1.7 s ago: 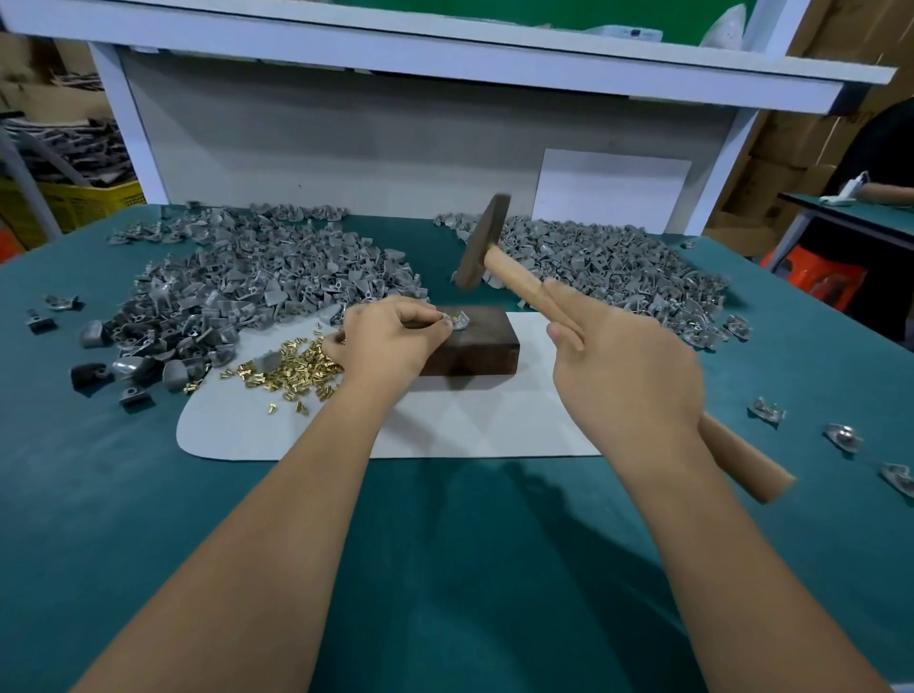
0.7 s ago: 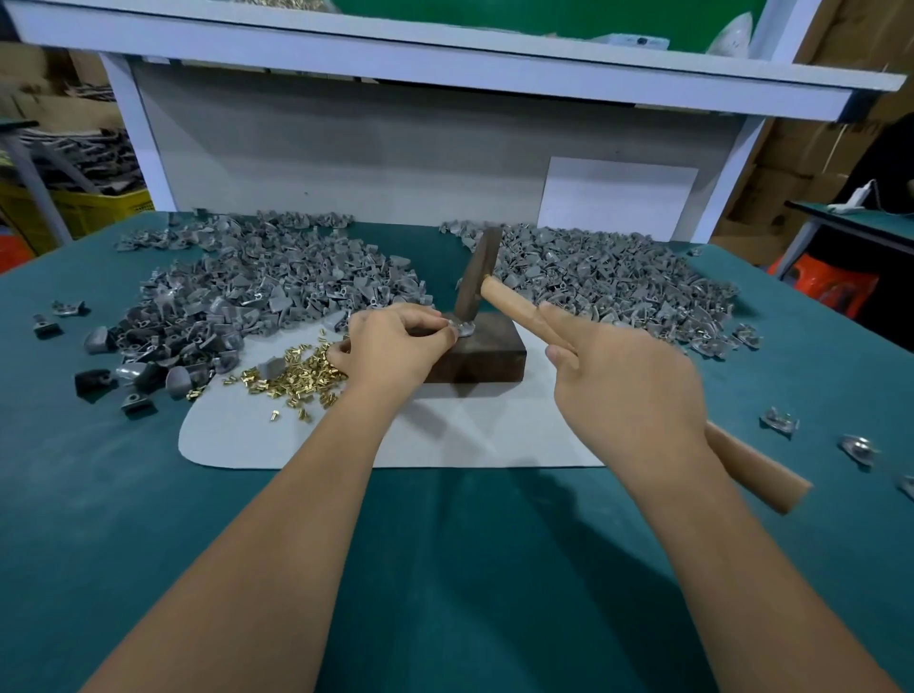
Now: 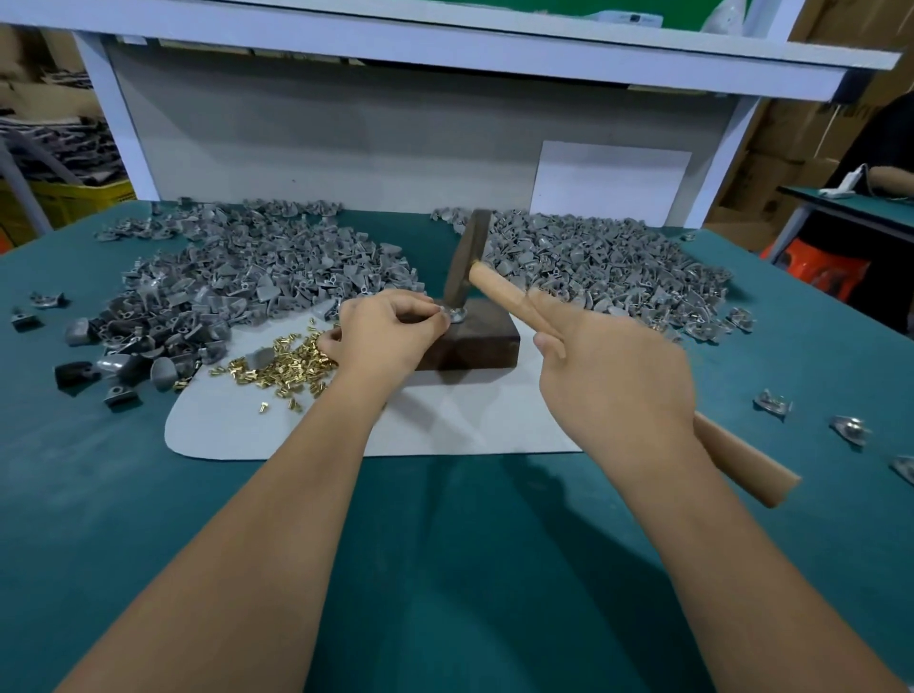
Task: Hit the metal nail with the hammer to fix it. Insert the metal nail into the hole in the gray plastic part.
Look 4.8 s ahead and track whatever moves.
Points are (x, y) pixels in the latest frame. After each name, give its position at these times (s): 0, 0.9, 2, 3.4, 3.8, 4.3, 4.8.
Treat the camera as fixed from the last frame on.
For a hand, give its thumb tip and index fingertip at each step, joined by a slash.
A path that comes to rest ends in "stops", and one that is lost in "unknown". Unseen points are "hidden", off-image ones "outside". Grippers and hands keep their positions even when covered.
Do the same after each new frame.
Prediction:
wooden-handled hammer: (568, 336) (560, 319) (562, 351) (577, 375) stops
gray plastic part with brass nail: (453, 314) (452, 308) (479, 305) hidden hidden hidden hidden
gray plastic part: hidden hidden hidden hidden hidden (336, 267) (371, 275)
left hand: (451, 311)/(453, 322) (444, 303)/(448, 307) (467, 306)/(475, 289) (326, 321)/(349, 311) (319, 326)/(341, 291) (344, 274)/(332, 249) (373, 285)/(370, 257)
right hand: (547, 325)/(534, 290) (555, 310)/(550, 307) (529, 310)/(533, 282) (358, 357)/(358, 360) (353, 367)/(347, 368) stops

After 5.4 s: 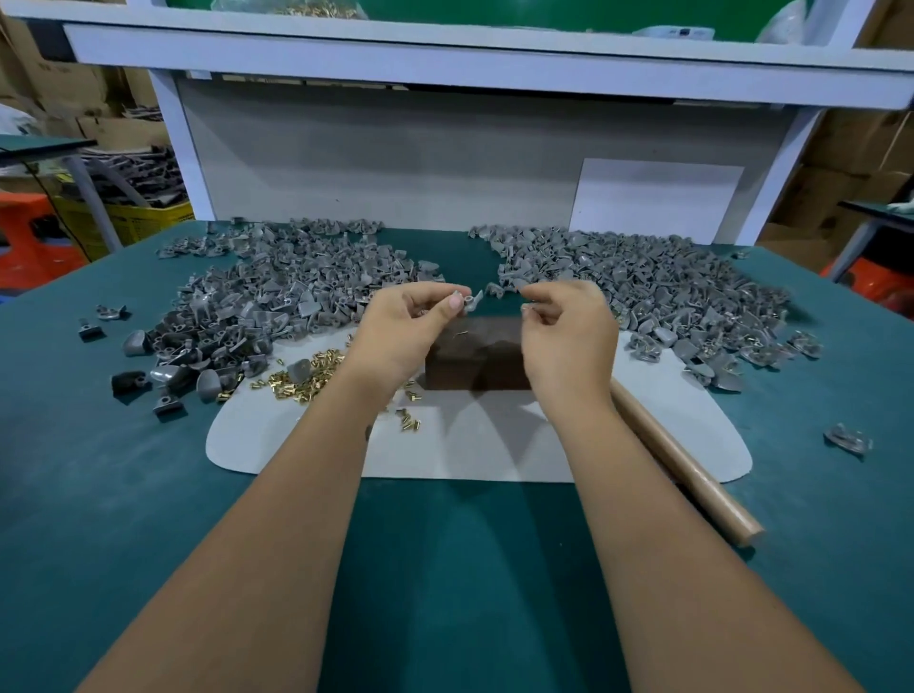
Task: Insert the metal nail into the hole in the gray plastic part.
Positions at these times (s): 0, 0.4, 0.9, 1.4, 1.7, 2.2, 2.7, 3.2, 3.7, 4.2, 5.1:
gray plastic part: (470, 300) (485, 328) (482, 334) (489, 336) stops
small brass nail: (523, 306) (540, 310) (548, 307) (499, 323) (498, 326) (491, 330) (488, 333) (523, 319) (492, 329) stops
left hand: (457, 298)/(468, 287) (475, 318)/(476, 316) (461, 320)/(479, 316) (476, 329)/(486, 322) (479, 330)/(486, 325) (475, 333)/(483, 326) (477, 336)/(480, 329) (473, 326)/(482, 324) stops
right hand: (537, 309)/(520, 289) (550, 309)/(536, 302) (552, 303)/(548, 294) (503, 326)/(498, 301) (499, 330)/(494, 301) (496, 333)/(484, 307) (497, 333)/(481, 313) (532, 320)/(512, 307) (492, 325)/(489, 330) (491, 317)/(492, 324) (532, 302)/(506, 310)

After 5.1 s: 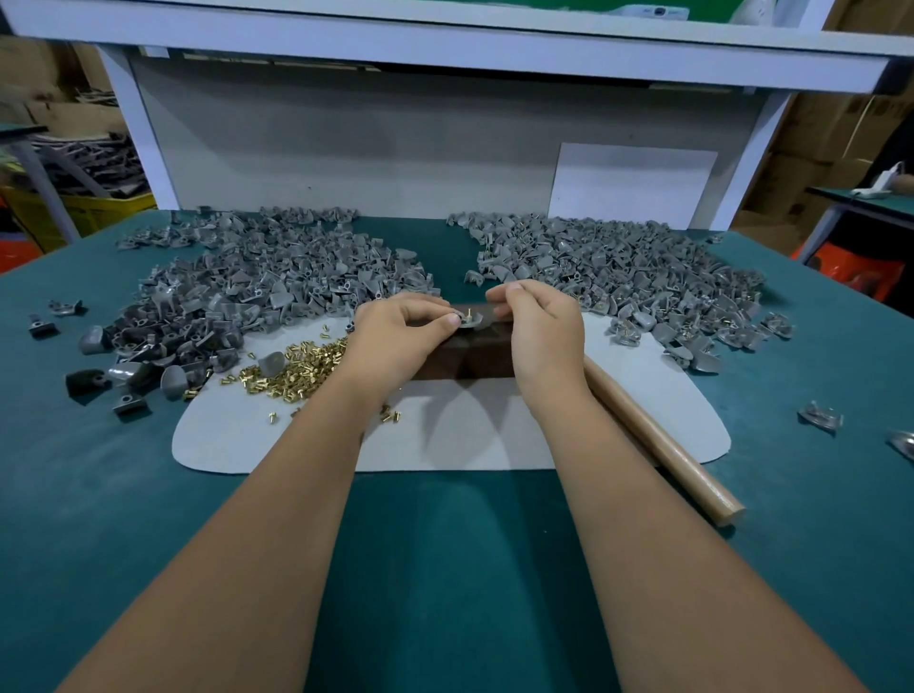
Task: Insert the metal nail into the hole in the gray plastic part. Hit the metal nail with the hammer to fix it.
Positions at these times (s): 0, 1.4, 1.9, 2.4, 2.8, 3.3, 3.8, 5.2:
wooden-handled hammer: (608, 391) (588, 374) (627, 323) (603, 290) (595, 302) (591, 305) (591, 310) (603, 321)
right hand: (511, 288)/(484, 296) (579, 383)/(597, 377) (618, 314)/(629, 320) (597, 293)/(585, 239) (584, 308)/(564, 258) (580, 309)/(560, 259) (578, 312)/(552, 266) (599, 320)/(582, 273)

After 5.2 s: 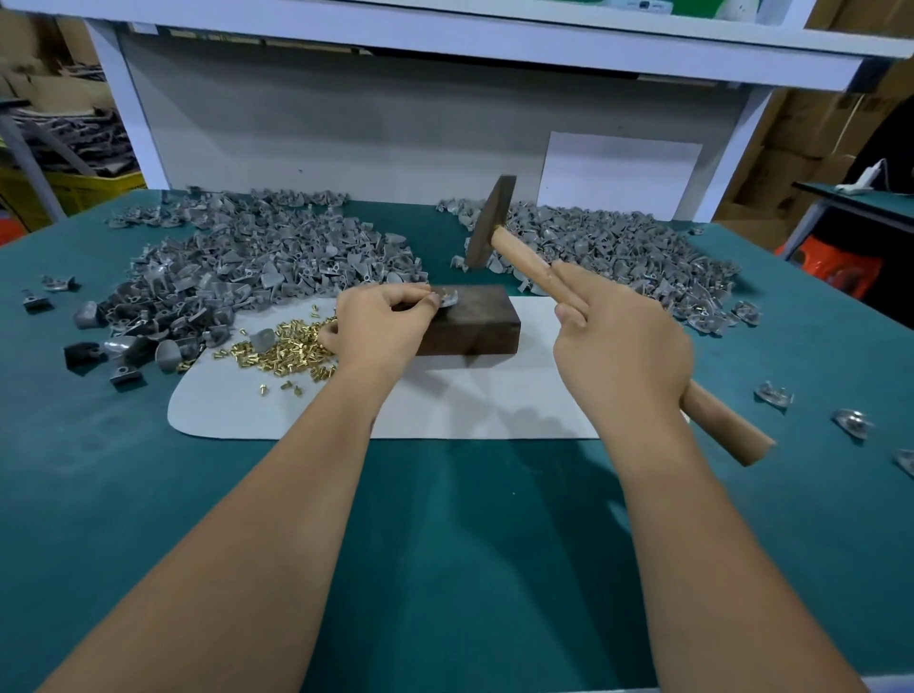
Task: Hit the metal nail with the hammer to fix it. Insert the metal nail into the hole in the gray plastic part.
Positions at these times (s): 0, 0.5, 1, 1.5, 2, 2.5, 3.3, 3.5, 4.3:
wooden-handled hammer: (574, 302) (576, 323) (571, 359) stops
small brass nail: hidden hidden hidden (442, 289) (447, 293) (460, 286) (467, 283) (462, 286) (452, 292)
right hand: (572, 301)/(558, 257) (577, 321)/(577, 325) (558, 310)/(587, 331) (444, 282)/(447, 296) (453, 280)/(455, 291) (470, 281)/(455, 285) (474, 284)/(463, 278) (470, 286)/(459, 280) (478, 305)/(444, 287)

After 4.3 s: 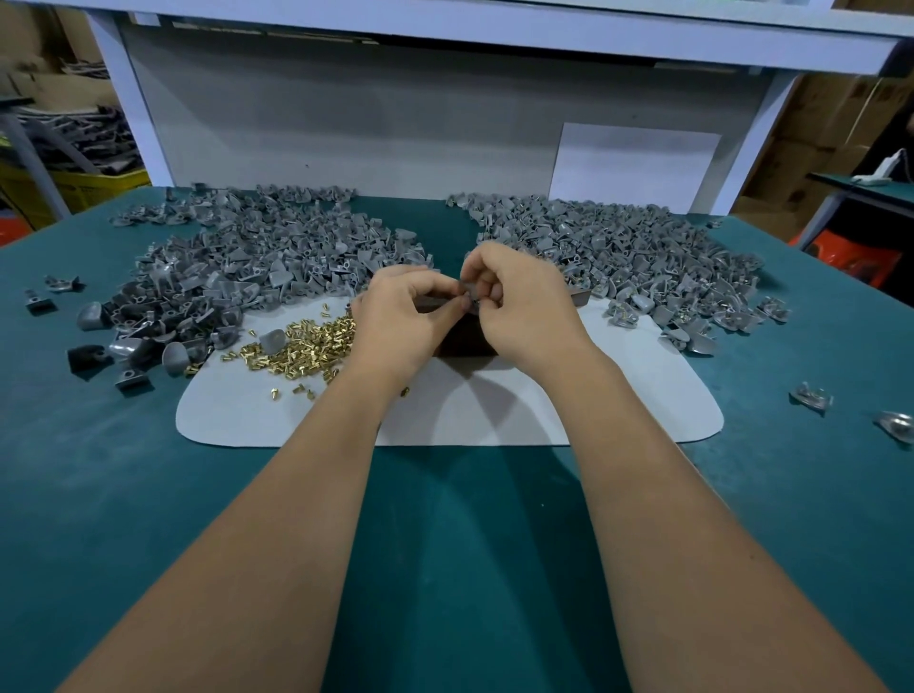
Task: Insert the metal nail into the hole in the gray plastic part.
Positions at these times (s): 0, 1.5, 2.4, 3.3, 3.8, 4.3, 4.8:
small brass nail: (470, 290) (481, 279) (471, 294) (466, 295) (485, 277) (465, 287) (466, 294)
left hand: (468, 296)/(467, 291) (455, 282)/(462, 280) (457, 294)/(460, 292) stops
right hand: (498, 304)/(462, 285) (495, 278)/(475, 278) (473, 291)/(468, 295) (474, 290)/(469, 295) (495, 271)/(476, 281) (468, 279)/(468, 291) (473, 288)/(471, 297)

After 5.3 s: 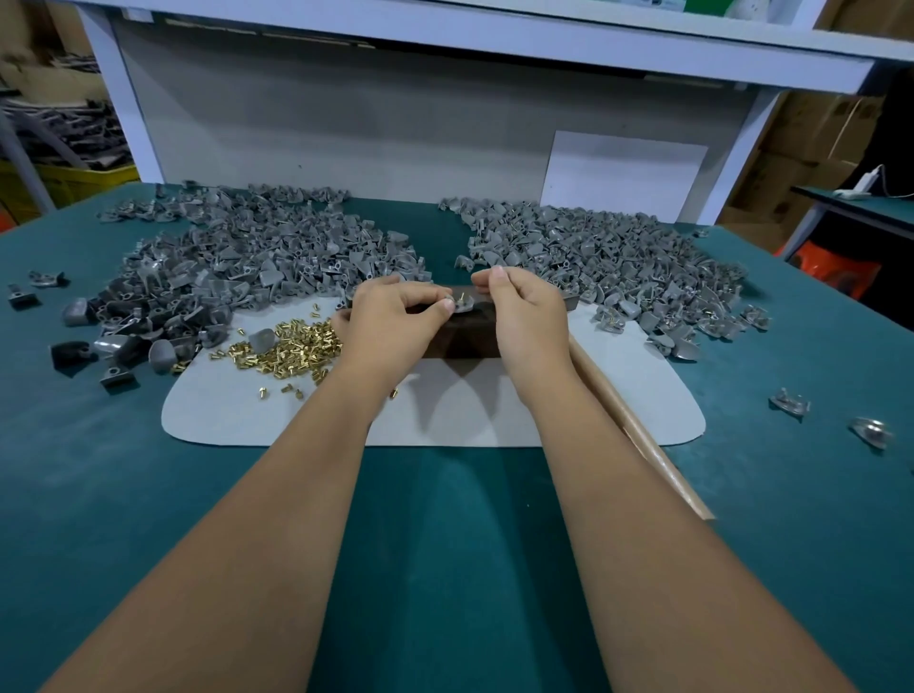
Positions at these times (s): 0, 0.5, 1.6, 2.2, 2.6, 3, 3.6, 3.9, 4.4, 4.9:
small brass nail: (487, 273) (463, 292) (456, 295) (464, 292) (461, 297) (460, 298) (479, 276) (496, 269) (460, 292) (462, 298)
right hand: (497, 268)/(470, 277) (466, 287)/(458, 292) (462, 289)/(455, 299) (467, 289)/(461, 294) (465, 293)/(459, 299) (464, 294)/(461, 301) (486, 270)/(474, 296) (501, 266)/(479, 272) (465, 286)/(458, 293) (466, 294)/(462, 298)

